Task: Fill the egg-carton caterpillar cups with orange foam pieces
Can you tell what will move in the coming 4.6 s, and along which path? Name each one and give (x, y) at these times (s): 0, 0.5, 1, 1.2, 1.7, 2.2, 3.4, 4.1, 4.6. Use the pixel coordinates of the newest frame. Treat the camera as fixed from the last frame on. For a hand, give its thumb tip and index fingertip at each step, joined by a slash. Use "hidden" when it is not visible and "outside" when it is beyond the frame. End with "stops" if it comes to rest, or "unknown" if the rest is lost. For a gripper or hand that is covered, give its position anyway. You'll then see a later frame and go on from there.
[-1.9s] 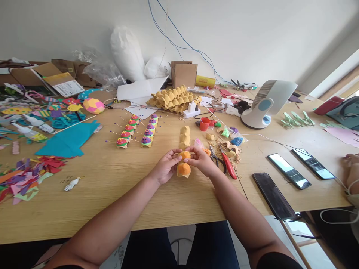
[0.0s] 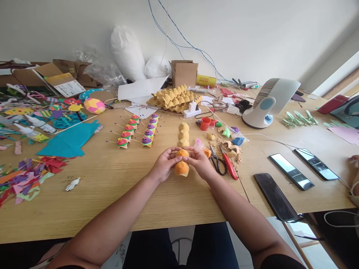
right hand: (183, 158)/(183, 149) (187, 155)/(187, 152) (186, 155)/(186, 152) (186, 155)/(186, 153) (189, 152)/(187, 152) (186, 155)/(186, 154) (185, 157)/(184, 150) (181, 163)/(184, 152) (186, 156)/(184, 151)

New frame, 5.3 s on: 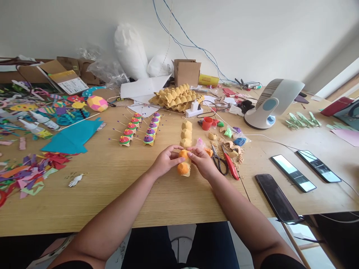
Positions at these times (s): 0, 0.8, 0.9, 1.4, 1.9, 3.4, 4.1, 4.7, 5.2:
left hand: (185, 159)/(184, 150) (184, 158)/(183, 150) (183, 157)/(183, 150) (181, 154)/(182, 151) (180, 153)/(180, 151) (184, 155)/(182, 149) (183, 156)/(183, 149) (185, 161)/(183, 151) (184, 161)/(183, 150)
right hand: (188, 153)/(187, 150) (190, 153)/(189, 150) (190, 152)/(189, 150) (190, 153)/(189, 151) (189, 154)/(188, 152) (187, 160)/(188, 151) (191, 152)/(187, 147) stops

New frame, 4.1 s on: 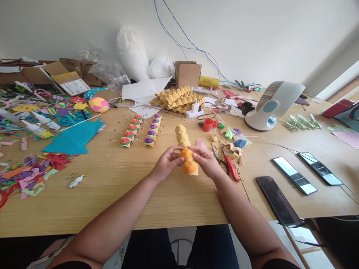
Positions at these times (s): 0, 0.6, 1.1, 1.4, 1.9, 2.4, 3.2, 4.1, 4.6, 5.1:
right hand: (192, 154)/(188, 149) (191, 156)/(186, 151) (192, 156)/(189, 151) (190, 157)/(189, 151) (187, 161)/(186, 153) (186, 160)/(186, 152) (191, 155)/(186, 148) (187, 158)/(187, 149) (191, 154)/(192, 150) (190, 155)/(191, 151)

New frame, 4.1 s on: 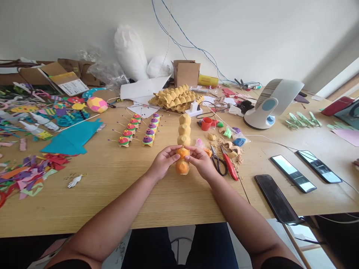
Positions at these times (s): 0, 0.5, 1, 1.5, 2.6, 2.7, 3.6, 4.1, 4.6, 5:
left hand: (180, 155)/(180, 147) (181, 157)/(179, 147) (181, 155)/(176, 149) (178, 153)/(172, 150) (179, 154)/(177, 147) (180, 155)/(178, 148) (180, 155)/(178, 147) (181, 153)/(175, 143) (181, 153)/(181, 149) (179, 151)/(185, 151)
right hand: (184, 157)/(185, 148) (189, 153)/(190, 149) (188, 154)/(189, 149) (183, 158)/(186, 153) (184, 157)/(187, 152) (184, 157)/(187, 153) (186, 154)/(188, 155) (187, 152)/(191, 152) stops

